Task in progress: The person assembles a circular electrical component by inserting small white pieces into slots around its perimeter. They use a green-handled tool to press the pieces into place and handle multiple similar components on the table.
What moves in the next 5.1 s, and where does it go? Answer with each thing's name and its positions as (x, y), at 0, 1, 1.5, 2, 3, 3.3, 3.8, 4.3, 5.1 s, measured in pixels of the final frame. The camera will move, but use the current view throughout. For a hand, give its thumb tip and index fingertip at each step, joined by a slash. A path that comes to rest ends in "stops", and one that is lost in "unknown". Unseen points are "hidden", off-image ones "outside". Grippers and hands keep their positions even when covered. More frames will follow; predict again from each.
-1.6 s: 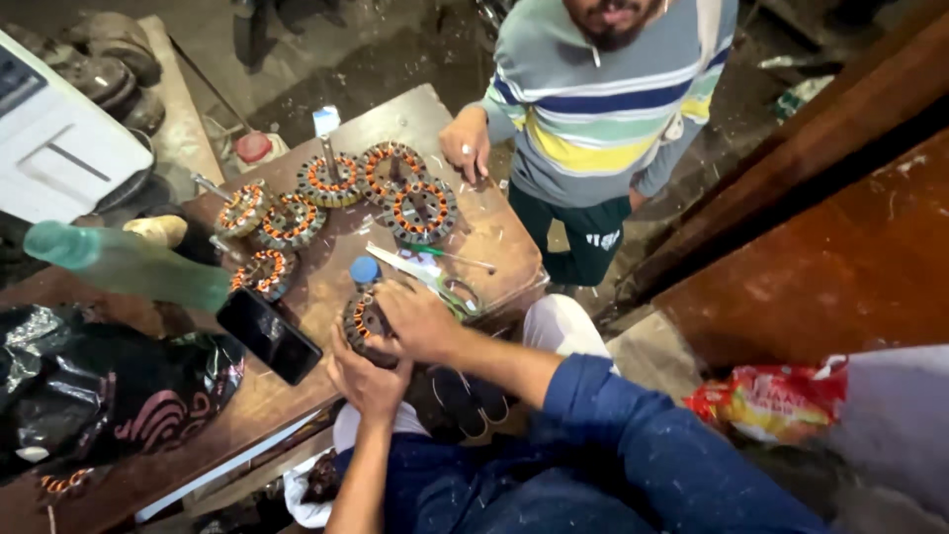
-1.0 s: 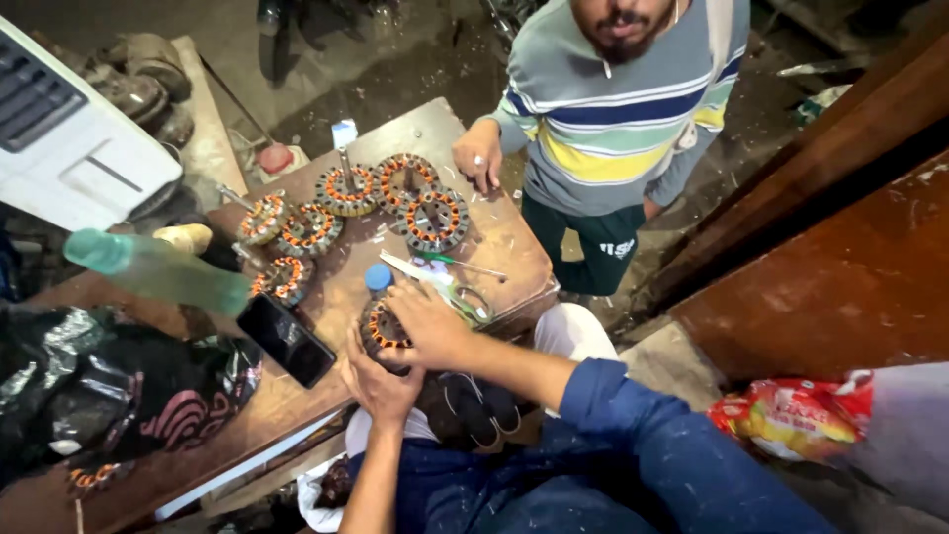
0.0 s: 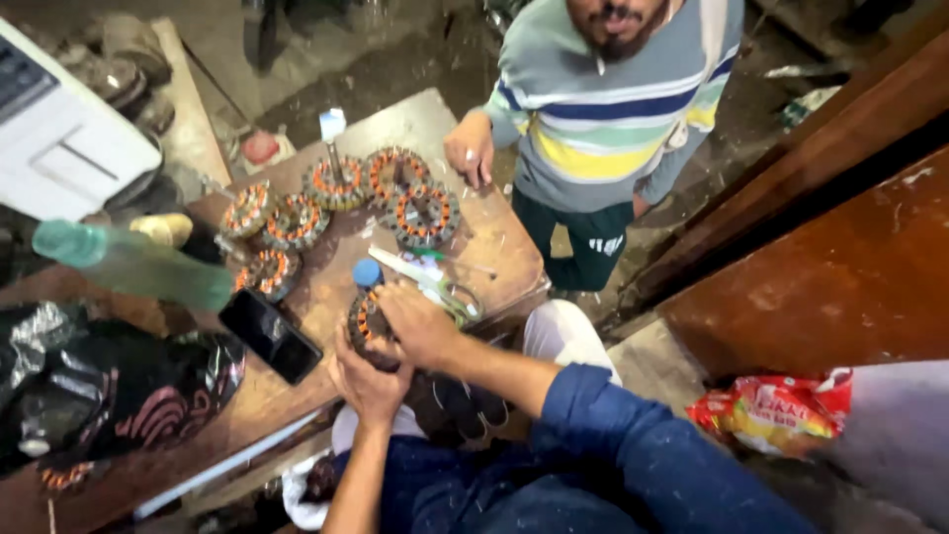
copper-wound stator with shaft: (377, 328) (360, 332) (381, 314) (328, 493) (65, 499) outside stops
copper-wound stator with shaft: hidden hidden hidden hidden hidden hidden (16, 434) (16, 434) (66, 341)
black plastic bag: (107, 386) (107, 386) (107, 386) (107, 386) (107, 386) (107, 386) (181, 386) (194, 393) (95, 384)
left hand: (415, 349)/(338, 328) (416, 339)/(334, 321) (433, 320)/(361, 291) (404, 454)/(313, 459) (22, 440)/outside outside (231, 379)/(190, 362) (148, 381)/(150, 368) outside
right hand: (370, 346)/(376, 289) (387, 334)/(365, 278) (408, 327)/(395, 290) (429, 300)/(427, 279) (436, 325)/(431, 305) (427, 340)/(424, 327) (427, 327)/(426, 316) (423, 338)/(424, 329) (425, 364)/(421, 361)

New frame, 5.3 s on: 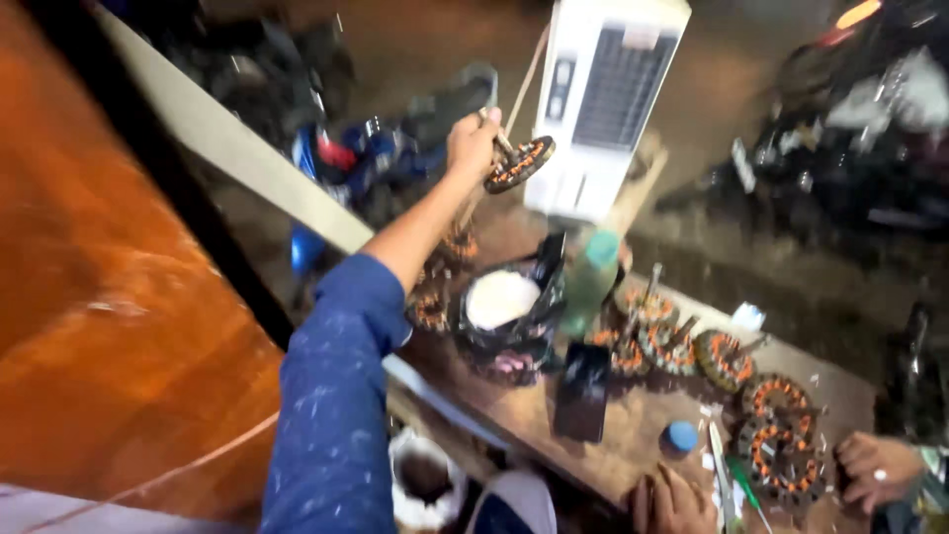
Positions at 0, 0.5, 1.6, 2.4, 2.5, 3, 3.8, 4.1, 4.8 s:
copper-wound stator with shaft: (519, 163) (614, 357) (668, 413) (660, 408) (657, 403) (668, 410) (661, 399) (656, 393) (653, 377)
green-handled screwdriver: (752, 497) (752, 497) (728, 433) (724, 420) (714, 424) (743, 425) (754, 437) stops
green-handled scissors: (724, 487) (724, 487) (724, 487) (724, 487) (724, 487) (724, 487) (724, 487) (724, 487) (713, 408)
left hand: (497, 109)/(501, 132) (608, 286)/(608, 320) (668, 408)/(665, 397) (655, 421)/(664, 397) (654, 420)/(663, 396) (650, 421)/(667, 400) (643, 405)/(654, 385) (650, 385)/(652, 366) (639, 414)/(623, 365)
right hand: (640, 492)/(645, 481) (686, 512)/(700, 503) (741, 469)/(748, 472) (684, 414)/(695, 413) (675, 415)/(681, 416) (701, 421)/(714, 420) (754, 469)/(756, 455) (691, 460)/(708, 452) (662, 443)/(699, 416)

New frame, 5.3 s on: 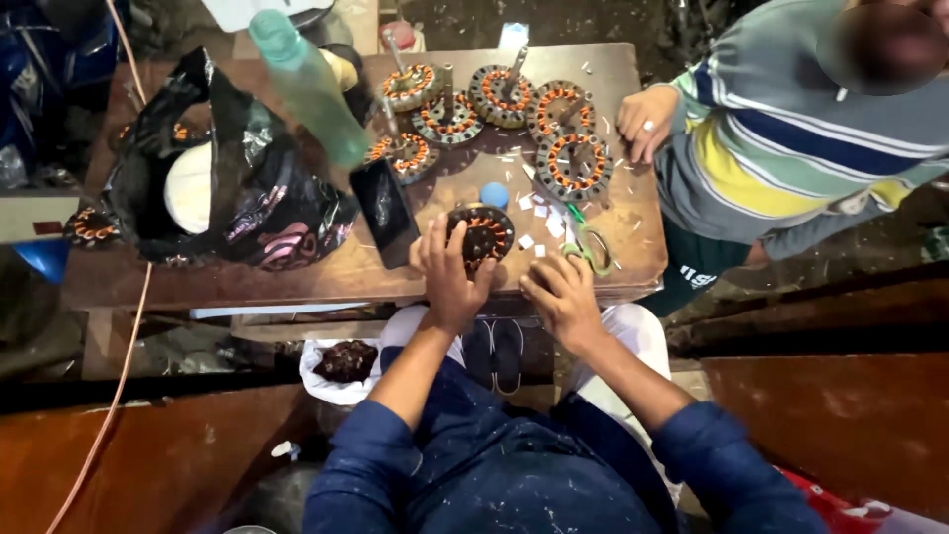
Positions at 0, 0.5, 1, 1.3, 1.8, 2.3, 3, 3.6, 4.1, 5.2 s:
copper-wound stator with shaft: (480, 237) (450, 231) stops
green-handled scissors: (571, 225) (571, 225) (571, 225) (571, 225) (571, 225) (571, 228) (579, 259) (583, 254) (589, 328) (574, 295)
small white insulation piece: hidden (502, 282) (502, 272) (504, 272) (523, 281) (525, 281) (541, 287) (546, 286) (548, 276) (538, 291)
left hand: (493, 257)/(461, 221) (501, 278)/(497, 261) (498, 276)/(497, 271) (498, 278)/(498, 271) (518, 285)/(522, 275) (519, 285)/(521, 276) (531, 288)/(535, 280) (539, 293)/(546, 281) (544, 282)/(546, 271) (535, 297)/(535, 284)
right hand: (533, 297)/(524, 277) (535, 273)/(536, 237) (526, 293)/(530, 267) (542, 292)/(532, 271) (532, 273)/(532, 249) (574, 247)/(581, 223) (556, 294)/(568, 255) (559, 285)/(570, 245) (560, 350)/(569, 296) (552, 339)/(572, 274)

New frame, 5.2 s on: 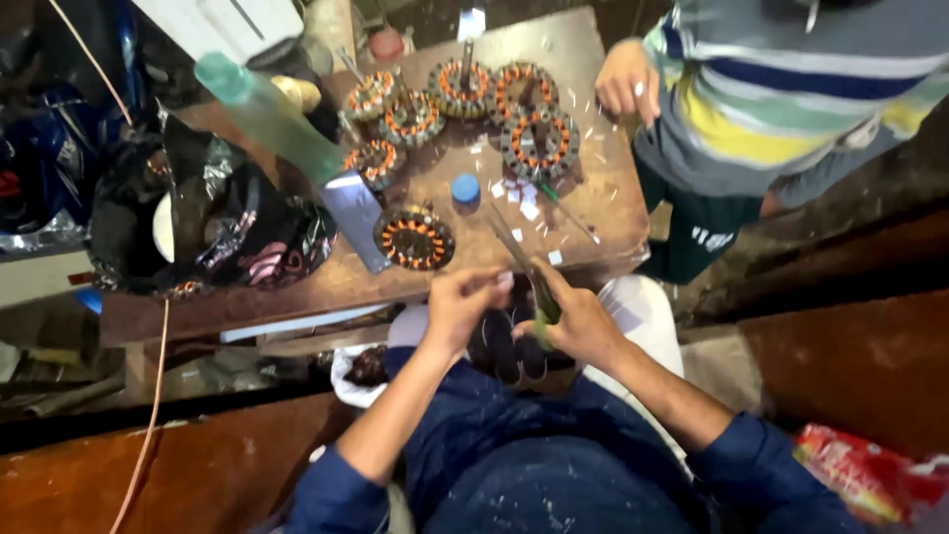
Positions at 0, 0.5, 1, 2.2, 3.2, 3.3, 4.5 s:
copper-wound stator with shaft: (414, 239) (414, 239) (414, 239) (414, 239) (425, 223) (429, 221) (449, 236)
green-handled screwdriver: (564, 209) (564, 209) (564, 209) (564, 209) (546, 175) (544, 181) (502, 207)
green-handled scissors: (535, 279) (517, 199) stops
small white insulation piece: (506, 277) (501, 310) (500, 299) (502, 283) hidden hidden hidden
left hand: (503, 285)/(504, 271) (496, 317)/(481, 265) (495, 310)/(497, 298) (498, 295)/(499, 285) (421, 229)/(400, 187) (424, 224)/(402, 186) (445, 242)/(444, 221)
right hand: (522, 327)/(534, 257) (519, 293)/(514, 275) (513, 291)/(506, 291) (511, 289)/(504, 276) (561, 195)/(565, 187) (564, 195)/(566, 189) (479, 219)/(487, 205)

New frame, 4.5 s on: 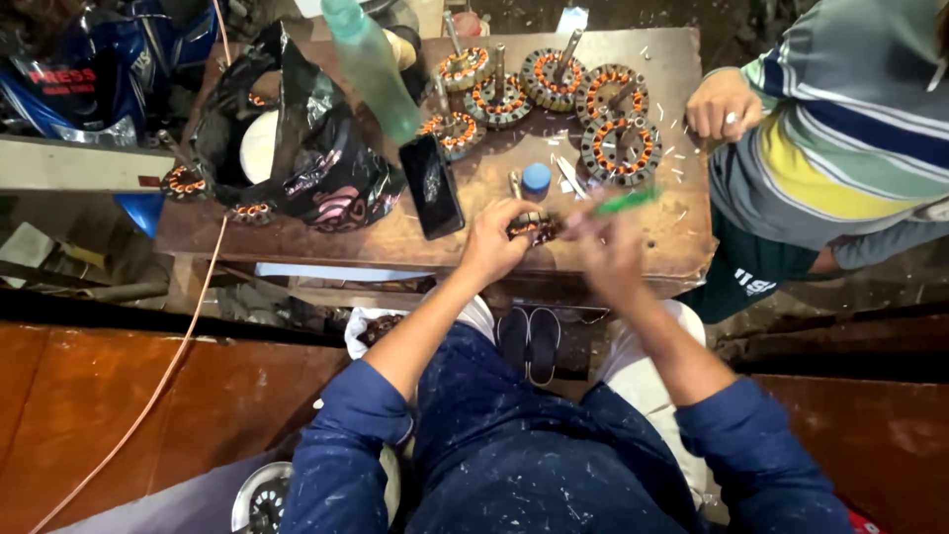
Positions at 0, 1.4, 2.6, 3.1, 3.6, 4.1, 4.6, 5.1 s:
copper-wound stator with shaft: (532, 228) (533, 226) (530, 221) (537, 220) (543, 243) (554, 243) (539, 215) (543, 220)
left hand: (531, 231)/(537, 212) (539, 231)/(537, 208) (534, 229)/(539, 211) (537, 234)/(541, 212) (534, 270)/(534, 238) (537, 264)/(548, 239) (528, 220)/(523, 191) (540, 233)/(542, 209)
right hand: (579, 215)/(588, 204) (562, 232)/(560, 224) (552, 229)/(547, 221) (555, 230)/(552, 224) (561, 262)/(554, 235) (554, 261)/(551, 231) (621, 198)/(622, 193) (580, 210)/(593, 188)

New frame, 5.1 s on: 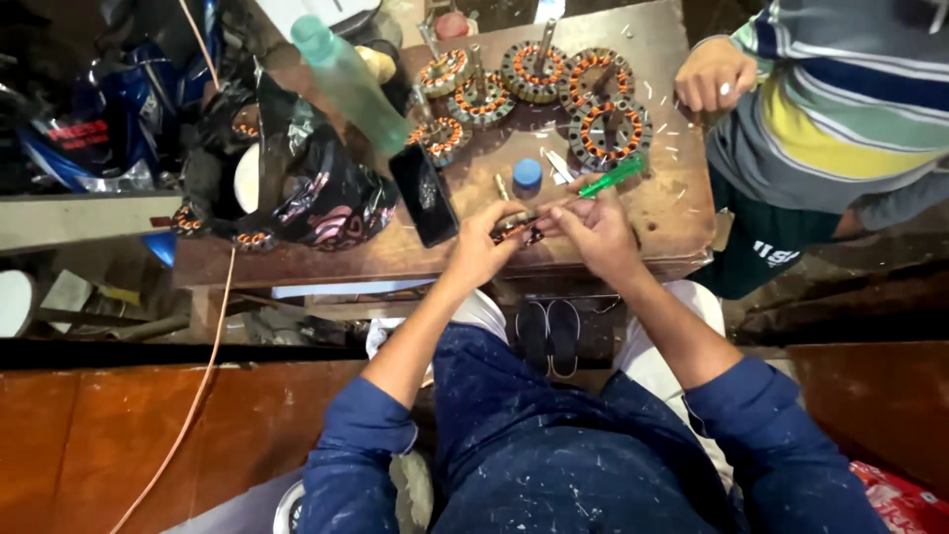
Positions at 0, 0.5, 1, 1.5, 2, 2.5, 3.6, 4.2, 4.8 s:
copper-wound stator with shaft: (519, 227) (516, 228) (523, 231) (519, 230) (520, 230) (509, 232) (496, 234) (494, 230) (478, 234)
green-handled screwdriver: (590, 190) (567, 204) (596, 188) (556, 214) (591, 187) (585, 192) stops
left hand: (523, 238)/(522, 214) (519, 237)/(520, 212) (520, 240)/(527, 211) (518, 237)/(527, 210) (520, 237)/(524, 211) (506, 237)/(509, 213) (497, 242)/(500, 219) (492, 239)/(497, 217) (478, 239)/(481, 217)
right hand: (560, 210)/(571, 187) (545, 220)/(558, 205) (572, 206)/(578, 190) (547, 227)/(537, 219) (609, 198)/(606, 191) (553, 207)/(547, 208) (527, 255)/(527, 245) (528, 259)/(521, 242) (542, 355)/(540, 348)

